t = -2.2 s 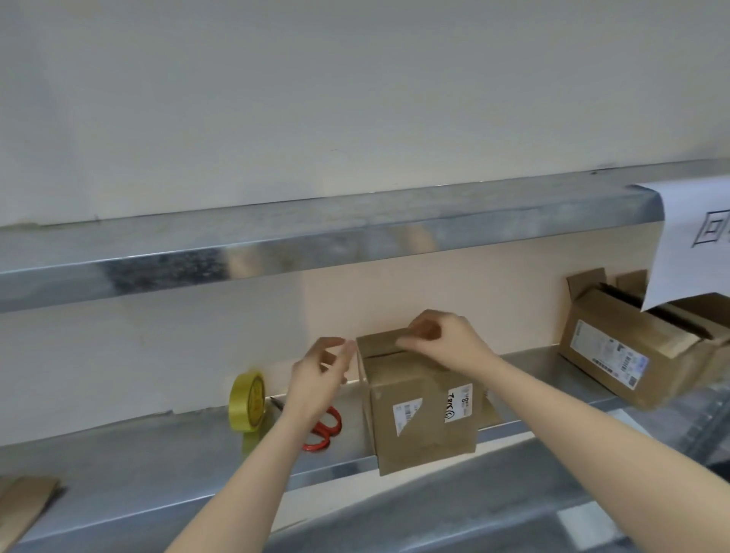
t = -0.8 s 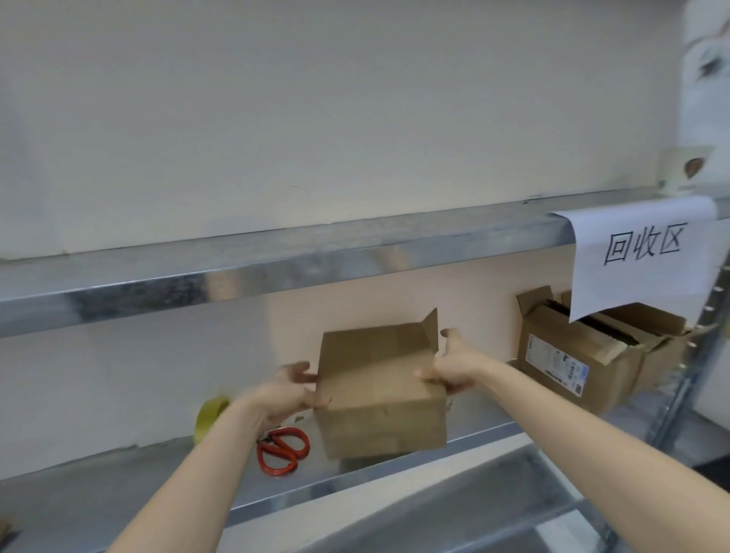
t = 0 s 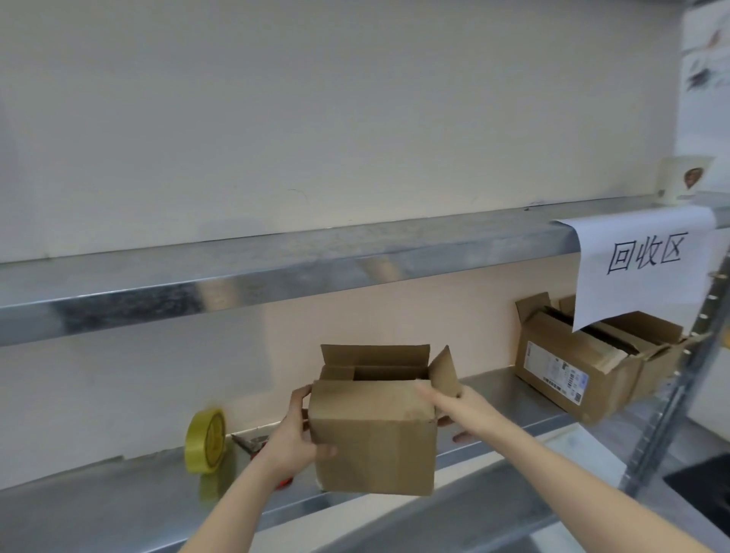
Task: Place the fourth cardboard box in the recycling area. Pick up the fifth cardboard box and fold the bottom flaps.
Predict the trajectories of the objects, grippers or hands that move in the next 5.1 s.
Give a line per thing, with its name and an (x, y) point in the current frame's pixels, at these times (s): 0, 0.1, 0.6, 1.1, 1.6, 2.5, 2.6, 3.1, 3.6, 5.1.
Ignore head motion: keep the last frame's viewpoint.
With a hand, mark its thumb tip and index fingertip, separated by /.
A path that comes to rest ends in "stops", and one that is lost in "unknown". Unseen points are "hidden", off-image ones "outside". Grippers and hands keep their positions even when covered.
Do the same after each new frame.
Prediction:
cardboard box with torn white labels: (376, 424) (377, 422) (411, 387) (505, 377) (515, 366) stops
cardboard box with blue-and-white label: outside outside outside outside outside outside outside outside outside (57, 498)
left hand: (336, 453)/(315, 386) (323, 437)/(309, 377) (318, 351)/(300, 324) (418, 344)/(396, 305) (419, 351)/(397, 312) (235, 394)/(223, 348) (161, 409)/(150, 363) outside outside (11, 433)/(4, 446)
right hand: (413, 383)/(421, 391) (424, 366)/(439, 373) (481, 378)/(476, 369) (575, 386)/(567, 372) (557, 353)/(570, 358) (362, 400)/(335, 372) (307, 401)/(276, 380) (1, 470)/outside outside (70, 424)/(88, 404)

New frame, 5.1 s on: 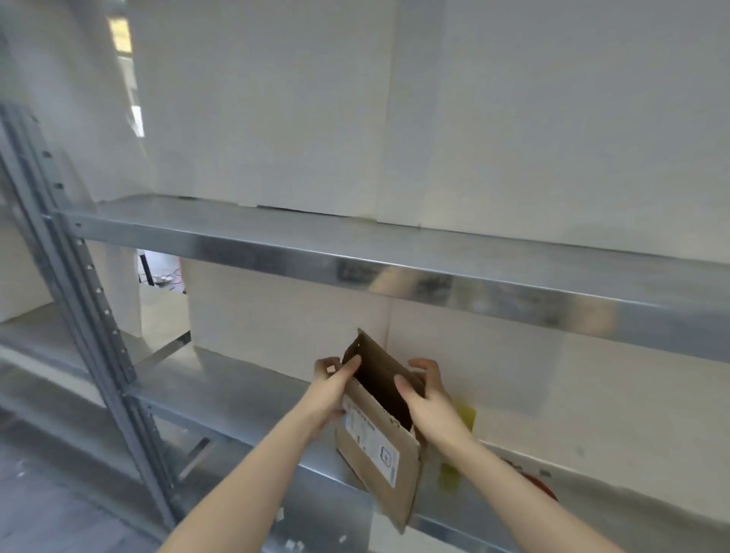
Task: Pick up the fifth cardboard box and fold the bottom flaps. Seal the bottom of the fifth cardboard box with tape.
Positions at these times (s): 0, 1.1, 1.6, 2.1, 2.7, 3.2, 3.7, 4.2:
cardboard box with blue-and-white label: (381, 431) (387, 434) (385, 434) (385, 429) (437, 440) stops
yellow tape roll: (462, 420) (462, 420) (462, 420) (461, 431) (478, 367) (454, 375) (475, 374) (517, 381)
left hand: (358, 358)/(343, 362) (356, 383)/(334, 353) (369, 399)/(350, 358) (365, 416)/(345, 357) (418, 421)/(404, 378) (431, 358)/(429, 325) (485, 384)/(473, 348) (515, 357)/(517, 337)
right hand: (398, 373)/(409, 361) (416, 406)/(433, 378) (454, 387)/(445, 385) (446, 442)/(454, 407) (495, 355)/(493, 328) (461, 351)/(454, 325) (484, 371)/(484, 380) (506, 375)/(503, 380)

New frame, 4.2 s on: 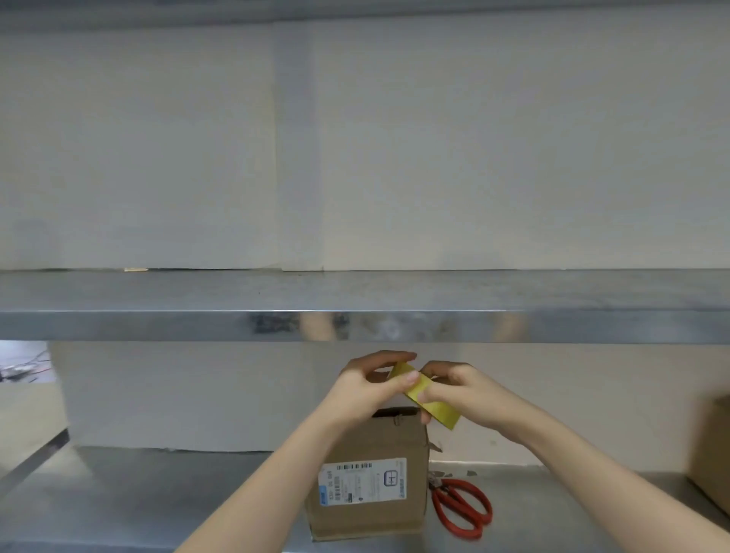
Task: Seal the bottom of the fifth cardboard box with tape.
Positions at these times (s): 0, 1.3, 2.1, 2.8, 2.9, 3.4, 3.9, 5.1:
yellow tape roll: (425, 396) (441, 392) (426, 373) (409, 358) (408, 358) (415, 359) (446, 364) (394, 395)
left hand: (418, 375)/(419, 356) (406, 363)/(407, 372) (388, 357)/(391, 377) (367, 363)/(373, 371) (366, 367)/(370, 371) (372, 369)/(381, 378) (332, 355)/(336, 371) (305, 405)/(305, 423)
right hand: (414, 392)/(413, 397) (417, 375)/(430, 388) (409, 380)/(422, 385) (400, 368)/(417, 348) (403, 370)/(424, 337) (416, 367)/(416, 364) (463, 354)/(461, 360) (410, 381)/(411, 386)

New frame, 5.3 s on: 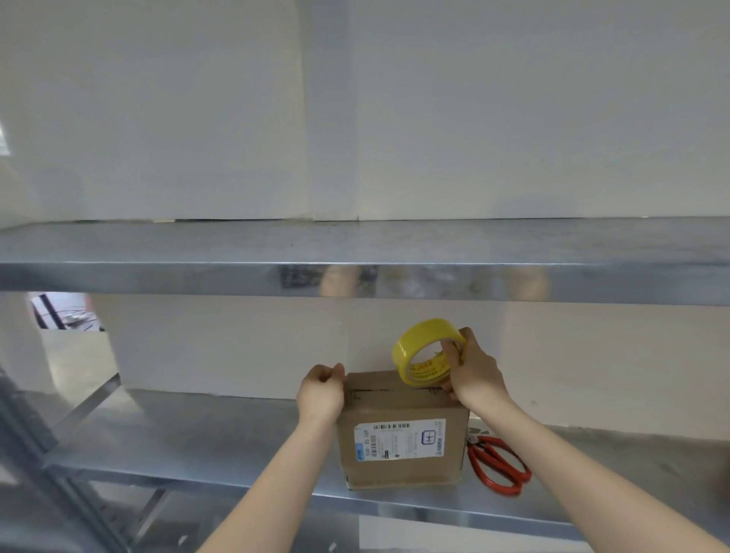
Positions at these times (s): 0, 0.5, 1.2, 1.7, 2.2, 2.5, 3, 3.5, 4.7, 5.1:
cardboard box with blue-and-white label: (403, 430) (406, 427) (404, 428) (405, 430) (405, 431) (406, 431) (410, 429) (412, 431) (433, 431) (441, 430)
yellow tape roll: (428, 353) (435, 354) (429, 356) (432, 355) (430, 359) (432, 358) (437, 367) (474, 368) (565, 392) (570, 391)
left hand: (337, 366)/(343, 381) (311, 380)/(317, 389) (315, 400)/(322, 408) (308, 397)/(316, 405) (336, 429)/(347, 434) (319, 378)/(323, 376) (359, 366)/(355, 371) (359, 369)/(355, 376) (375, 370)/(382, 371) (409, 380)/(383, 391)
right hand: (446, 339)/(445, 344) (460, 341)/(455, 341) (452, 341)/(452, 347) (452, 340)/(452, 346) (451, 343)/(448, 346) (452, 342)/(450, 345) (452, 359)/(460, 348) (483, 363)/(482, 367) (555, 372)/(545, 368) (558, 376)/(544, 370)

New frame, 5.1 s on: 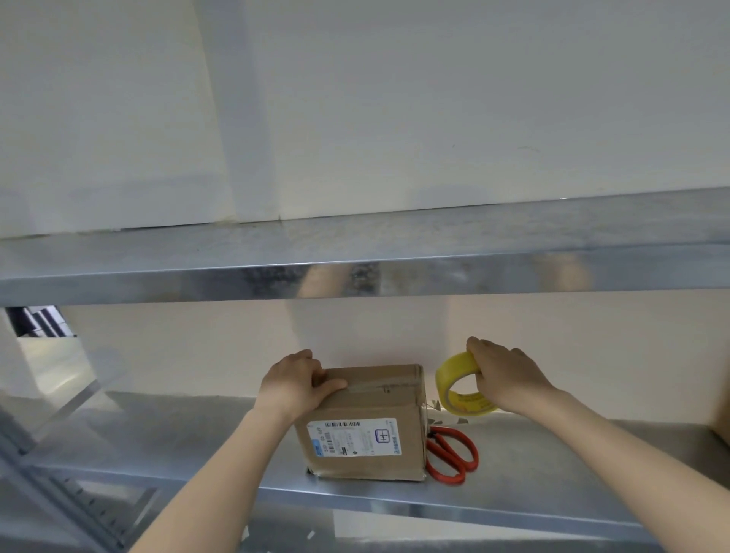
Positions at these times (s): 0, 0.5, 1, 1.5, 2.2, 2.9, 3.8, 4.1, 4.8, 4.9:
cardboard box with blue-and-white label: (364, 424) (367, 422) (371, 421) (368, 420) (361, 420) (356, 425) (377, 411) (453, 390) (410, 389) (394, 394)
yellow tape roll: (468, 383) (469, 388) (472, 389) (467, 393) (453, 405) (450, 423) (450, 423) (494, 460) (443, 444) (443, 444)
red-handled scissors: (448, 450) (448, 450) (448, 450) (448, 450) (448, 450) (443, 455) (492, 391) (468, 371) (480, 368) (486, 372)
left hand: (345, 375)/(317, 386) (360, 383)/(334, 369) (378, 378)/(356, 369) (361, 375)/(355, 364) (402, 376)/(382, 359) (397, 375)/(389, 375) (380, 408)/(376, 408) (494, 435)/(405, 407) (429, 424)/(440, 373) (420, 419)/(428, 374)
right hand: (488, 365)/(475, 360) (491, 371)/(479, 368) (491, 375)/(481, 371) (488, 388)/(476, 379) (460, 396)/(473, 387) (466, 461)/(477, 455) (531, 408)/(522, 398) (514, 381)/(500, 374) (525, 375)/(508, 363) (527, 383)/(509, 370)

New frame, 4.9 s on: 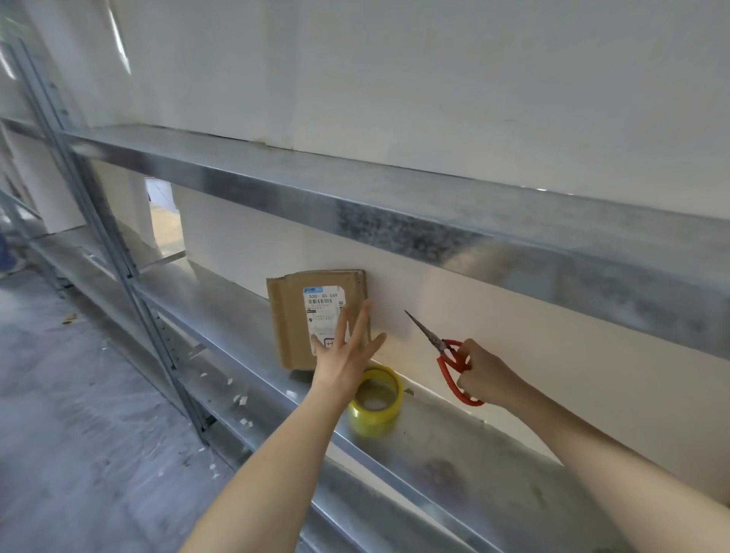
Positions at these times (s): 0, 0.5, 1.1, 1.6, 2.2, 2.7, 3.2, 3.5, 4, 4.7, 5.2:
cardboard box with blue-and-white label: (318, 320) (304, 311) (305, 300) (318, 335) (316, 332) (323, 340) stops
yellow tape roll: (374, 397) (374, 397) (354, 381) (389, 369) (399, 366) (386, 374) (378, 390) (377, 395) (376, 400) (373, 394) (350, 399)
red-handled scissors: (449, 358) (428, 378) (386, 360) (394, 343) (390, 322) (393, 332) (425, 361) (416, 365) (415, 361) (383, 354) (409, 355)
left hand: (357, 363)/(382, 331) (322, 348)/(338, 335) (333, 368)/(330, 322) (349, 349)/(331, 306) (341, 360)/(330, 345) (402, 382)/(395, 384) (405, 397)/(385, 392) (412, 391)/(351, 356) (416, 386)/(349, 357) (412, 379)/(360, 350) (393, 394)/(342, 360)
right hand: (464, 377)/(456, 360) (417, 379)/(431, 395) (380, 389)/(378, 376) (373, 362)/(401, 357) (373, 335)/(383, 343) (384, 346)/(385, 354) (412, 361)/(459, 371) (394, 368)/(442, 364) (389, 371)/(448, 366) (359, 365)/(418, 360) (399, 375)/(430, 348)

